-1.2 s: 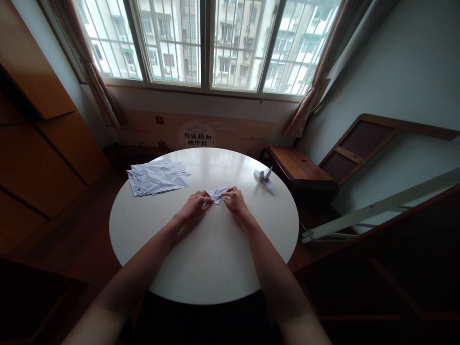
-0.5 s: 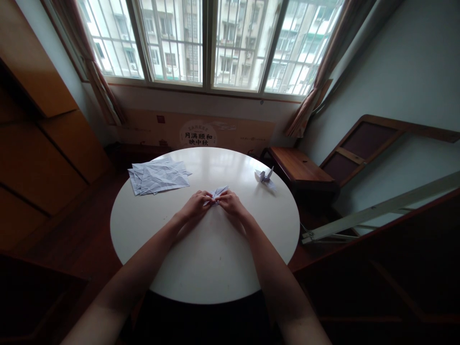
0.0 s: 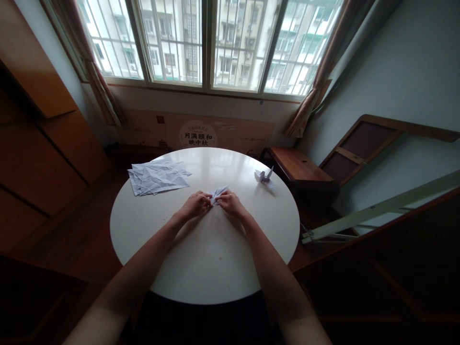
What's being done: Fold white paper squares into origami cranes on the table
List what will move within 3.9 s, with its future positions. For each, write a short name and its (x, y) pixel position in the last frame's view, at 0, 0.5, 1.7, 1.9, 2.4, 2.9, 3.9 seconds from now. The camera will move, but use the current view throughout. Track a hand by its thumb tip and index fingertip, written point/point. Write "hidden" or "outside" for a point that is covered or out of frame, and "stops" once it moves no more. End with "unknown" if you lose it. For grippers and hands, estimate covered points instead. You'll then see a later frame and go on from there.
right hand: (218, 201)/(214, 199) (219, 202)/(214, 199) (218, 202)/(214, 199) (218, 202)/(214, 199) (219, 201)/(217, 200) (225, 199)/(223, 198) (227, 197)/(227, 194)

